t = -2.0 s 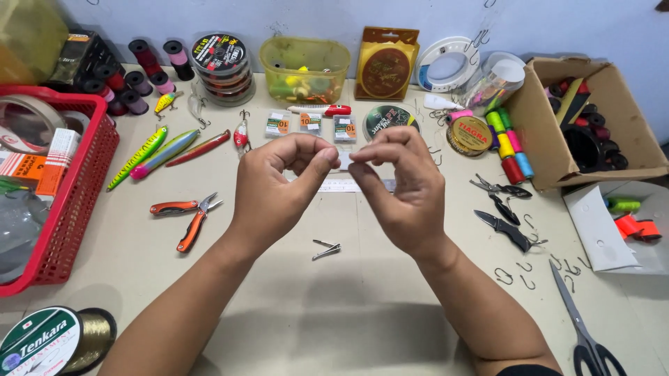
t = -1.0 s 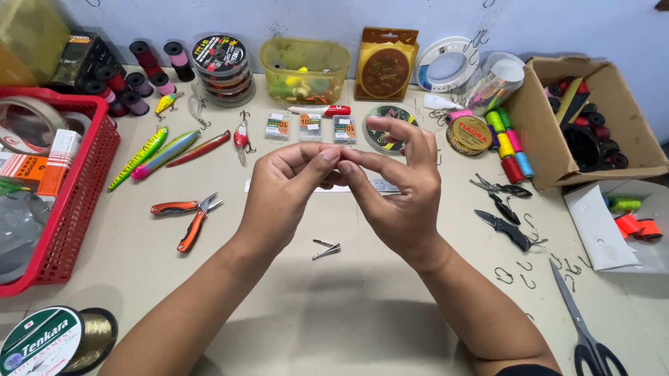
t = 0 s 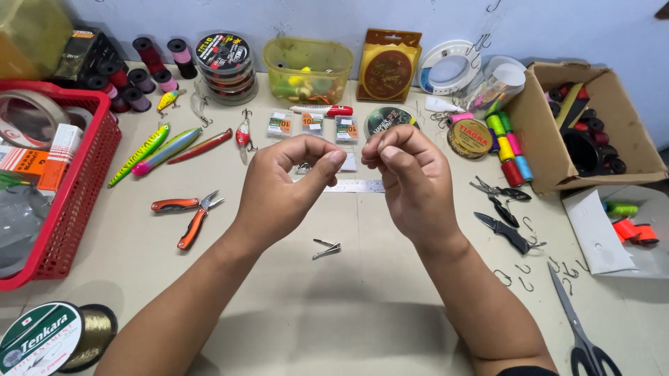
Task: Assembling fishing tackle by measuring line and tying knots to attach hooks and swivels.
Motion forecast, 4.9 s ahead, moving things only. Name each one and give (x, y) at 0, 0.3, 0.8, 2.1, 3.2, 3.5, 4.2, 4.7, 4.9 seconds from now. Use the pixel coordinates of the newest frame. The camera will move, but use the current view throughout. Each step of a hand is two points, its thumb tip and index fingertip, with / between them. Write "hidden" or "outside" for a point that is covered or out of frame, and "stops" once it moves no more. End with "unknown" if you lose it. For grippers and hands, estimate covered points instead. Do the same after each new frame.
thin clear fishing line: (358, 155) (363, 158) (361, 160) (368, 163) (358, 164) (354, 158) (360, 160) (366, 155) (387, 146)
left hand: (339, 155)/(344, 156) (350, 163)/(350, 164) (339, 166)/(340, 166) (341, 179)/(347, 175) (336, 160)/(292, 190) (329, 156)/(291, 189) (320, 170)/(335, 173) (329, 168)/(339, 175) (318, 143)/(321, 125)
right hand: (385, 150)/(381, 148) (389, 146)/(391, 139) (409, 144)/(403, 130) (395, 149)/(388, 133) (373, 167)/(379, 166) (376, 156)/(382, 161) (386, 148)/(392, 148) (394, 140)/(399, 144) (395, 141)/(400, 141)

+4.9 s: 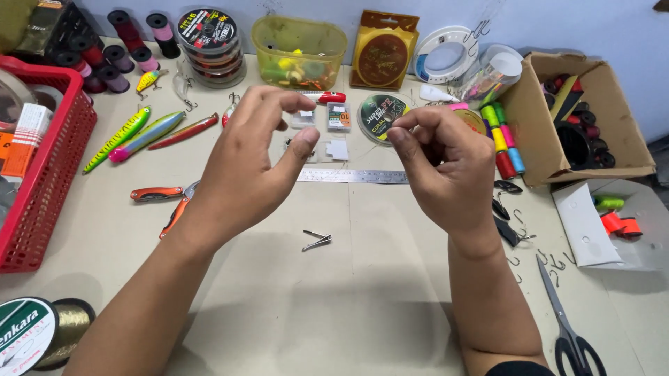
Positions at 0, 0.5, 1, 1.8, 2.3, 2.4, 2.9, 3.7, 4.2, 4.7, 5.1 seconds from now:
thin clear fishing line: (385, 135) (382, 141) (365, 144) (363, 137) (353, 136) (353, 136) (354, 137) (364, 156) (369, 160) (349, 167) (345, 167)
left hand: (311, 130)/(314, 111) (351, 182)/(370, 188) (337, 152)/(287, 180) (323, 145)/(282, 180) (313, 133)/(296, 156) (307, 131)/(300, 146) (329, 135)/(333, 139) (311, 105)/(304, 93) (362, 169)/(366, 171) (332, 168)/(335, 171) (333, 165)/(331, 170)
right hand: (393, 130)/(398, 130) (394, 135)/(399, 137) (391, 131)/(397, 136) (397, 129)/(403, 134) (389, 136)/(391, 140) (393, 137)/(395, 140) (381, 141)/(377, 136) (378, 158)/(367, 157) (378, 157)/(368, 151) (385, 152)/(389, 119) (371, 168)/(369, 123)

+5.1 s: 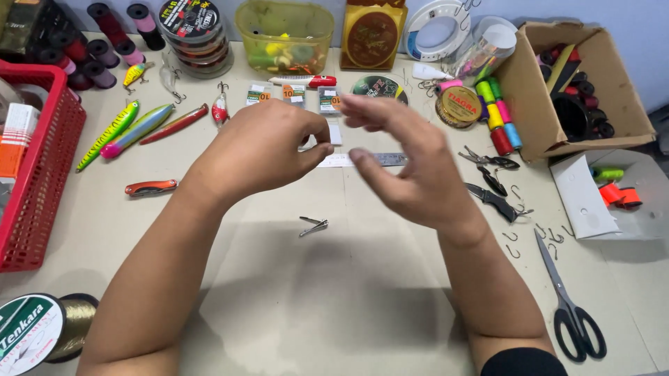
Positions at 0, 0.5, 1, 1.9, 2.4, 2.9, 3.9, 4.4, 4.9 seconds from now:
Tenkara spool of gold fishing line: (42, 330) (42, 330) (42, 330) (64, 317) (30, 307) outside (42, 283) stops
thin clear fishing line: (333, 147) (336, 142) (321, 128) (385, 115) (462, 120) (431, 144) (334, 96) (343, 129) (349, 118)
left hand: (321, 146)/(321, 151) (316, 137)/(312, 143) (272, 133)/(273, 144) (100, 291)/(90, 278) unknown
right hand: (356, 145)/(352, 99) (352, 144)/(348, 151) (362, 129)/(361, 124) (391, 115)/(394, 120) (465, 118)/(467, 124) (436, 143)/(438, 148) (362, 114)/(368, 117) (341, 138)/(347, 136) (355, 122)/(355, 122)

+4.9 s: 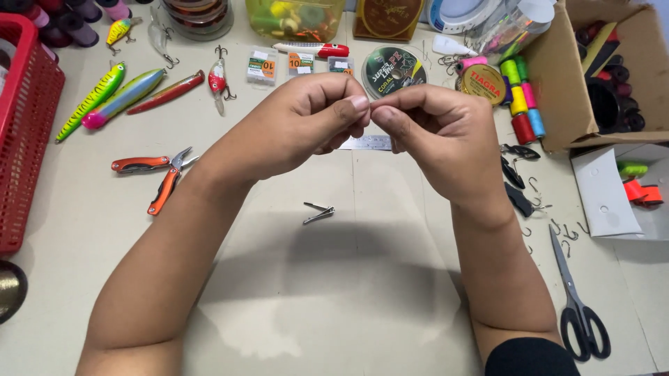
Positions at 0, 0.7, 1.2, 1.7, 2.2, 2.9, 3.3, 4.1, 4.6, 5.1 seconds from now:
thin clear fishing line: (371, 108) (372, 105) (375, 113) (376, 116) (381, 116) (385, 110) (388, 102) (397, 103) (394, 102) (399, 94)
left hand: (367, 99)/(360, 126) (356, 106)/(353, 123) (357, 109)/(359, 125) (369, 100)/(362, 125) (366, 110)/(356, 133) (377, 99)/(368, 121) (382, 99)/(373, 120) (388, 113)/(386, 115) (388, 115)/(383, 116) (376, 100)/(391, 97)
right hand: (378, 112)/(376, 112) (387, 109)/(385, 109) (403, 120)/(391, 122) (387, 122)/(386, 125) (393, 123)/(396, 125) (396, 116)/(395, 121) (408, 108)/(401, 110) (415, 98)/(412, 102) (413, 89)/(408, 92) (410, 93)/(428, 83)

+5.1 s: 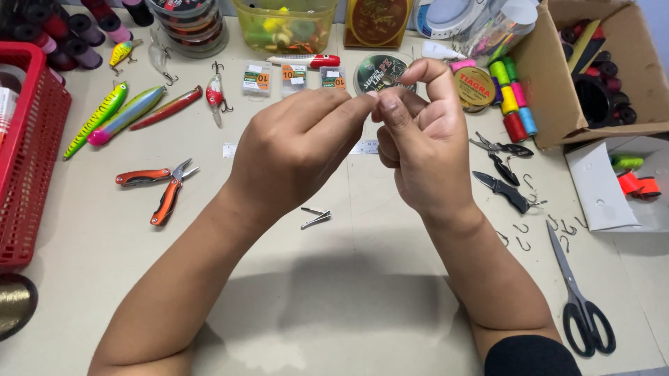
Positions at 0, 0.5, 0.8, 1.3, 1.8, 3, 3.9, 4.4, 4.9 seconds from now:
thin clear fishing line: (377, 97) (370, 101) (370, 102) (364, 107) (363, 119) (368, 115) (366, 112) (360, 109) (365, 112)
left hand: (355, 104)/(369, 100) (357, 105)/(361, 103) (350, 100)/(355, 101) (353, 102)/(356, 106) (356, 117)/(352, 126) (358, 110)/(362, 112) (358, 106)/(357, 120) (353, 95)/(352, 112) (361, 104)/(364, 104)
right hand: (387, 96)/(405, 86) (375, 116)/(385, 107) (380, 117)/(388, 108) (372, 117)/(370, 109) (376, 117)/(369, 119) (374, 119)/(376, 123) (382, 123)/(375, 121) (380, 122)/(363, 112) (369, 122)/(366, 125)

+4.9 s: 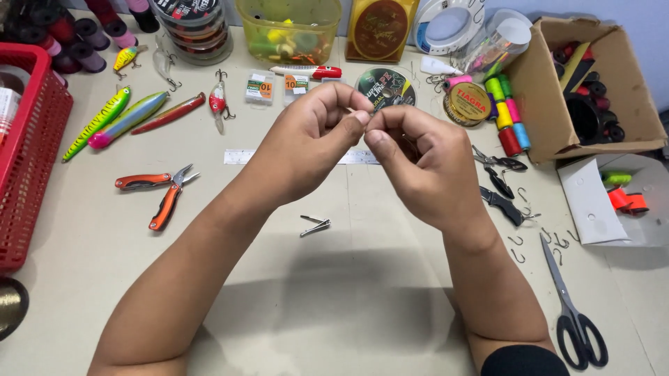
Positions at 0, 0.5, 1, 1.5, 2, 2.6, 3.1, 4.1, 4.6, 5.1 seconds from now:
thin clear fishing line: (368, 123) (380, 125) (382, 120) (374, 119) (373, 122) (359, 122) (360, 122) (374, 129) (356, 124) (355, 126)
left hand: (365, 115)/(367, 115) (377, 133)/(372, 134) (373, 119)/(374, 121) (367, 116)/(370, 126) (366, 122)/(361, 140) (356, 108)/(348, 133) (356, 113)/(352, 135) (367, 129)/(359, 146) (350, 111)/(350, 130) (352, 112)/(348, 130)
right hand: (372, 132)/(369, 135) (384, 122)/(382, 132) (387, 120)/(382, 130) (382, 122)/(375, 127) (381, 121)/(376, 126) (376, 136)/(365, 130) (374, 136)/(363, 129) (379, 123)/(375, 132) (373, 135)/(362, 131) (368, 144)/(360, 139)

